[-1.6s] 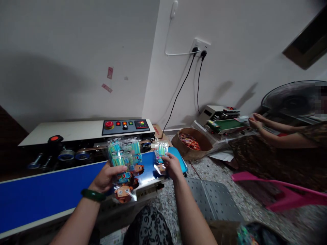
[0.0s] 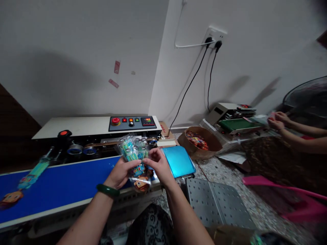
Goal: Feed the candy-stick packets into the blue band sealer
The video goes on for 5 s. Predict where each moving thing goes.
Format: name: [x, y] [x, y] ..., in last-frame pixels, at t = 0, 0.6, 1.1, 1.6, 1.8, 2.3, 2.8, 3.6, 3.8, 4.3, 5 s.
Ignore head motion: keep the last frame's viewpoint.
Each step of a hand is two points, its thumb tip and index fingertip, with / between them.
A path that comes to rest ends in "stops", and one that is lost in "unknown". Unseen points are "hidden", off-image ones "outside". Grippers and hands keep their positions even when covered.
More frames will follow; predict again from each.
first bunch of candy-stick packets: [134, 162] [135, 161] [130, 156] [126, 157] [129, 156] [133, 157] [134, 157] [132, 160] [133, 162] [139, 163] [126, 158]
candy-stick packet: [130, 164] [62, 175] hidden hidden hidden hidden hidden hidden hidden hidden hidden
candy-stick packet: hidden [146, 155] [165, 156] [152, 157] [152, 157] [152, 157] [152, 157] hidden hidden hidden hidden
candy-stick packet: hidden hidden hidden hidden hidden [147, 152] [151, 154] [116, 163] [105, 166] [72, 174] hidden
candy-stick packet: hidden hidden hidden hidden hidden hidden hidden hidden [150, 153] [157, 156] [161, 158]
left hand: [142, 160]/[142, 150] [141, 159]/[141, 149] [135, 155]/[133, 148] [132, 154]/[130, 150] [134, 154]/[133, 147] [140, 155]/[138, 146] [140, 156]/[138, 149] [138, 158]/[138, 150] [141, 160]/[141, 152] [148, 162]/[146, 154] [134, 153]/[131, 147]
right hand: [145, 160]/[150, 154] [149, 157]/[154, 158] [167, 151]/[168, 149] [157, 147]/[159, 147] [148, 152]/[149, 150] [150, 154]/[150, 154] [150, 155]/[153, 153] [151, 150]/[148, 148] [148, 154]/[145, 150] [154, 156]/[152, 153] [159, 152]/[161, 153]

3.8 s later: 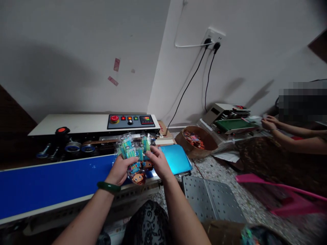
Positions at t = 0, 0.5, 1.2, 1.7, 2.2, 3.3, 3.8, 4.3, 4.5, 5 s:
first bunch of candy-stick packets: [131, 159] [137, 161] [124, 156] [128, 157] [129, 158] [133, 160] [132, 161] [132, 162] [131, 161] [130, 160]
candy-stick packet: [103, 163] [70, 171] hidden hidden hidden hidden hidden hidden hidden hidden
candy-stick packet: [148, 151] [155, 154] [159, 156] [125, 162] [73, 171] hidden hidden hidden hidden hidden
candy-stick packet: hidden hidden [135, 152] [144, 154] [156, 154] [56, 174] hidden hidden hidden hidden
candy-stick packet: hidden hidden hidden hidden hidden [147, 159] [144, 165] [146, 165] [151, 164] [147, 158]
left hand: [140, 157]/[139, 150] [146, 159]/[144, 152] [132, 151]/[129, 145] [138, 153]/[137, 147] [137, 154]/[132, 147] [142, 155]/[139, 151] [141, 157]/[138, 152] [141, 157]/[139, 152] [138, 154]/[136, 151] [135, 153]/[132, 146]
right hand: [146, 151]/[143, 148] [152, 154]/[150, 150] [156, 151]/[159, 151] [141, 158]/[140, 153] [156, 148]/[159, 149] [144, 162]/[143, 156] [145, 162]/[147, 154] [147, 160]/[148, 152] [151, 162]/[154, 159] [153, 147]/[156, 148]

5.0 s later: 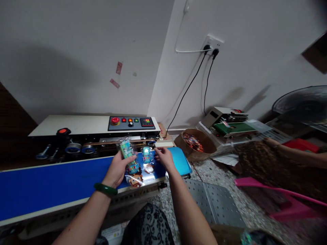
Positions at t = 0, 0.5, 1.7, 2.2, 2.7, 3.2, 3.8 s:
first bunch of candy-stick packets: [130, 162] [137, 166] [141, 167] [134, 165] [136, 167] [135, 166] [141, 169]
candy-stick packet: hidden hidden [149, 158] [161, 160] [126, 165] [77, 173] hidden
candy-stick packet: hidden hidden hidden hidden [142, 155] [161, 158] [119, 157]
left hand: [136, 155]/[133, 148] [144, 161]/[143, 153] [145, 159]/[144, 153] [138, 155]/[136, 149] [142, 156]/[141, 153] [138, 153]/[137, 150] [139, 153]/[140, 152]
right hand: [154, 149]/[156, 150] [146, 157]/[146, 157] [150, 154]/[150, 152] [160, 153]/[163, 153] [145, 157]/[143, 155] [159, 153]/[161, 152] [136, 171]/[138, 168]

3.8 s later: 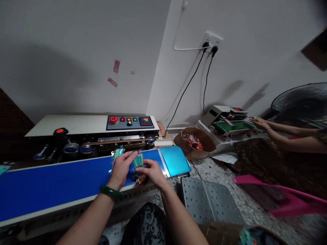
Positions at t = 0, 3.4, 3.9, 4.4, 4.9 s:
right hand: [135, 171]/[137, 167] outside/[241, 241] outside outside outside

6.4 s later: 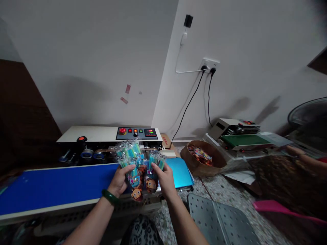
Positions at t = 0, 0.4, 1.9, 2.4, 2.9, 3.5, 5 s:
second bunch of candy-stick packets: [134, 167] [131, 173] [120, 175] [125, 177] [118, 172] [123, 175] [130, 171]
candy-stick packet: [153, 171] [149, 171] hidden [85, 172] hidden hidden hidden
candy-stick packet: hidden hidden hidden [146, 169] [161, 168] hidden hidden
candy-stick packet: hidden hidden hidden hidden hidden [138, 175] [88, 173]
left hand: [136, 165]/[136, 160] [131, 170]/[133, 166] [121, 173]/[124, 170] [127, 173]/[130, 170] [119, 170]/[119, 168] [126, 171]/[128, 167] [135, 170]/[134, 162]
right hand: [154, 163]/[153, 161] [149, 165]/[151, 158] [136, 174]/[134, 162] [146, 168]/[147, 165] [159, 163]/[161, 163] [137, 180]/[137, 169] [146, 159]/[146, 161]

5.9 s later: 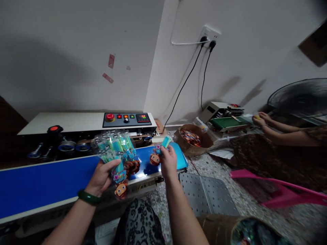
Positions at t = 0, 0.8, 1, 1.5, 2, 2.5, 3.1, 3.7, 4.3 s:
candy-stick packet: [160, 151] [112, 161] [96, 165] [46, 175] hidden hidden hidden hidden hidden
candy-stick packet: hidden [135, 154] [138, 154] [156, 158] [141, 155] [141, 155] [141, 155] hidden hidden
candy-stick packet: hidden hidden hidden hidden hidden [139, 156] [155, 153] [118, 160] [38, 176]
candy-stick packet: hidden hidden hidden hidden hidden hidden hidden [136, 151] [158, 151]
right hand: [160, 147]/[162, 146] [140, 152]/[140, 151] [142, 150]/[143, 151] [159, 150]/[159, 149] [150, 144]/[150, 144] [138, 155]/[139, 151] [154, 147]/[157, 147] [137, 151]/[133, 149] [158, 147]/[159, 146]

